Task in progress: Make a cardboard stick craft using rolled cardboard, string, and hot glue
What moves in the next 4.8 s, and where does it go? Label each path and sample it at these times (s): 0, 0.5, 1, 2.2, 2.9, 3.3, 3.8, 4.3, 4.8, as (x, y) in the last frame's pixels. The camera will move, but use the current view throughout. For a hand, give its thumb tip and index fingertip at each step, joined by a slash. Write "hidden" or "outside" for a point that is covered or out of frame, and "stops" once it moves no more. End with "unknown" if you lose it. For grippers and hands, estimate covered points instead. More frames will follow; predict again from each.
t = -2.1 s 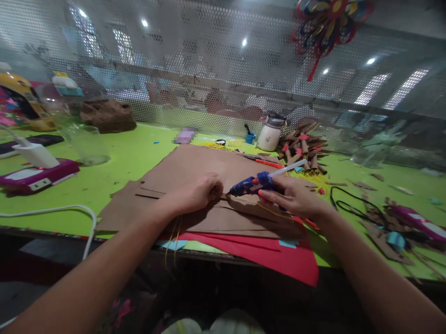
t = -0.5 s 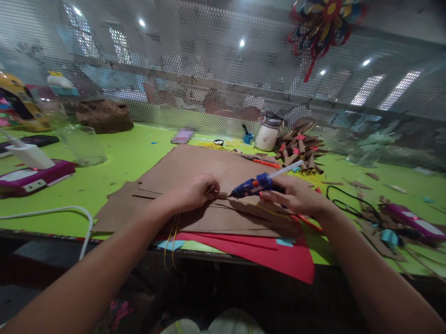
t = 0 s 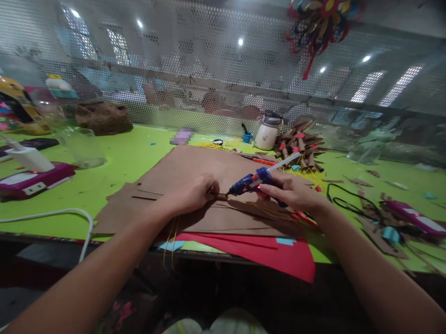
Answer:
blue hot glue gun: (254, 181) (254, 181) (253, 183) (250, 181) (266, 170) (284, 159) (263, 156) (269, 163) (269, 163)
right hand: (262, 189)/(264, 197) (261, 191)/(261, 191) (262, 192)/(258, 191) (259, 191)/(260, 194) (275, 181)/(271, 184) (280, 169)/(284, 154) (265, 167)/(263, 153) (261, 196)/(257, 185) (279, 224)/(274, 205)

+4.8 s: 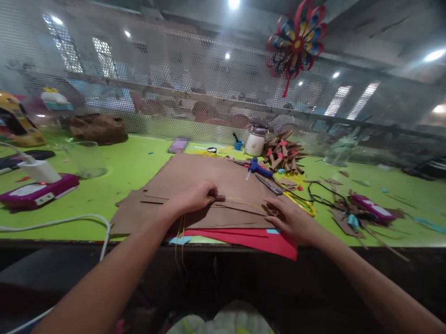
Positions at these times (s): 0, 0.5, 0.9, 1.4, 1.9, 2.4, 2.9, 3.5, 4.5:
right hand: (268, 217)/(264, 202) (261, 206)/(256, 201) (236, 208)/(238, 209) (236, 208)/(239, 212) (236, 204)/(239, 207) (234, 199)/(235, 203) (237, 199)/(237, 204) (228, 204)/(230, 210) (227, 205)/(230, 212)

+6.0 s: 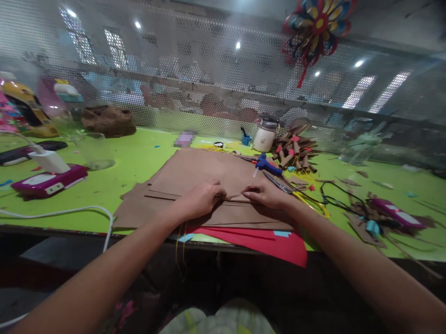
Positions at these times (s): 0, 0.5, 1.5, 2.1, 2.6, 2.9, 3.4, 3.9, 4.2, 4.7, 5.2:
rolled brown cardboard stick: (233, 198) (232, 196) (238, 199) (248, 200) (239, 196) (241, 198) (240, 195) (240, 196) (241, 196) (240, 193) (240, 191)
yellow string: (182, 241) (182, 244) (182, 248) (182, 247) (182, 241) (181, 240) (183, 234) (183, 237) (183, 238) (184, 229) (184, 227)
left hand: (224, 197)/(228, 200) (229, 198)/(225, 199) (228, 198)/(226, 200) (229, 198)/(226, 200) (229, 196)/(225, 199) (230, 195)/(224, 199) (228, 192)/(226, 196) (228, 192)/(226, 195) (229, 195)/(225, 196) (228, 192)/(226, 194) (225, 186)/(225, 189)
right hand: (246, 195)/(243, 199) (238, 195)/(232, 187) (253, 204)/(250, 202) (281, 201)/(292, 211) (254, 206)/(254, 202) (258, 201)/(259, 205) (257, 196)/(258, 201) (258, 201)/(257, 204) (259, 199)/(257, 204) (259, 196)/(257, 198) (260, 192)/(259, 197)

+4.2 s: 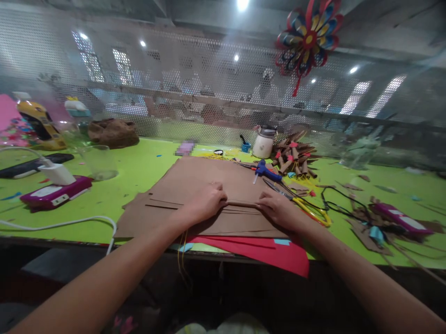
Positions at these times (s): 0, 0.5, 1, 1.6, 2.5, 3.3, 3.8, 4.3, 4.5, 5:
rolled brown cardboard stick: (240, 203) (240, 201) (240, 198) (241, 198) (242, 195) (241, 191) (239, 190) (239, 188) (238, 188) (235, 188)
yellow string: (183, 248) (184, 239) (185, 236) (182, 238) (181, 247) (180, 243) (181, 239) (182, 238) (181, 238) (183, 231)
left hand: (229, 203)/(225, 204) (228, 199)/(226, 202) (225, 194)/(225, 197) (229, 196)/(229, 197) (231, 195)/(224, 198) (228, 190)/(226, 194) (225, 185)/(224, 191) (228, 187)/(226, 189) (227, 186)/(225, 189) (222, 185)/(222, 188)
right hand: (258, 206)/(257, 211) (258, 203)/(257, 205) (259, 199)/(259, 204) (259, 198)/(261, 203) (260, 201)/(258, 201) (258, 191)/(260, 195) (256, 193)/(257, 197) (253, 190)/(250, 190) (253, 187)/(247, 186) (249, 194)/(247, 192)

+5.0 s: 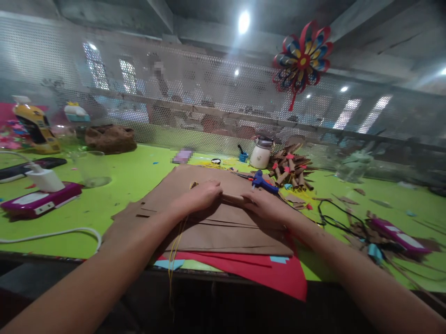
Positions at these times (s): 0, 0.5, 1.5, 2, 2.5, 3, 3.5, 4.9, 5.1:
rolled brown cardboard stick: (232, 199) (227, 194) (213, 164) (216, 165) (217, 164) (218, 166) (218, 167) (218, 172) (219, 171)
yellow string: (176, 245) (179, 237) (181, 225) (180, 238) (181, 238) (180, 243) stops
left hand: (218, 196)/(218, 199) (210, 190)/(209, 192) (222, 169)/(223, 171) (221, 169)/(223, 170) (220, 170)/(225, 168) (220, 174)/(225, 169) (220, 173)/(224, 171) stops
right hand: (245, 206)/(244, 204) (244, 200)/(247, 199) (241, 192)/(233, 175) (235, 194)/(233, 177) (232, 194)/(227, 201) (238, 189)/(230, 198) (236, 191)/(226, 197) (232, 195)/(224, 200) (234, 195)/(224, 200)

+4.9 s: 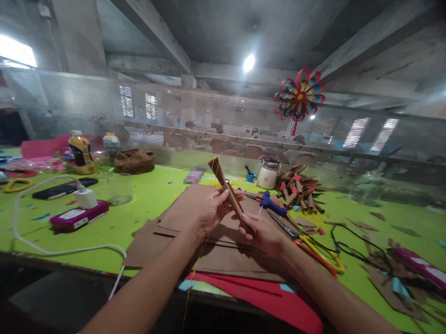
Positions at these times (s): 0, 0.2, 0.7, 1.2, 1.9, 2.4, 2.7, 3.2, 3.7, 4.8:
rolled brown cardboard stick: (230, 193) (230, 192) (228, 191) (234, 193) (213, 243) (239, 234) (240, 229) (244, 212) (244, 214) (253, 211)
yellow string: (196, 263) (196, 263) (196, 262) (198, 257) (205, 274) (209, 273) (210, 270) (211, 265) stops
left hand: (229, 191)/(235, 191) (229, 192)/(233, 190) (229, 192)/(231, 190) (238, 198)/(242, 195) (230, 202)/(232, 213) (248, 232)/(251, 241) (247, 236)/(249, 241) (243, 224)/(242, 231) (244, 224)/(242, 232) (249, 223)/(248, 231)
right hand: (243, 215)/(235, 220) (244, 215)/(235, 219) (245, 213)/(236, 218) (245, 216)/(237, 213) (253, 228)/(242, 226) (267, 227)/(259, 230) (265, 225)/(259, 227) (275, 201)/(266, 190) (266, 201)/(269, 187) (267, 194)/(269, 196)

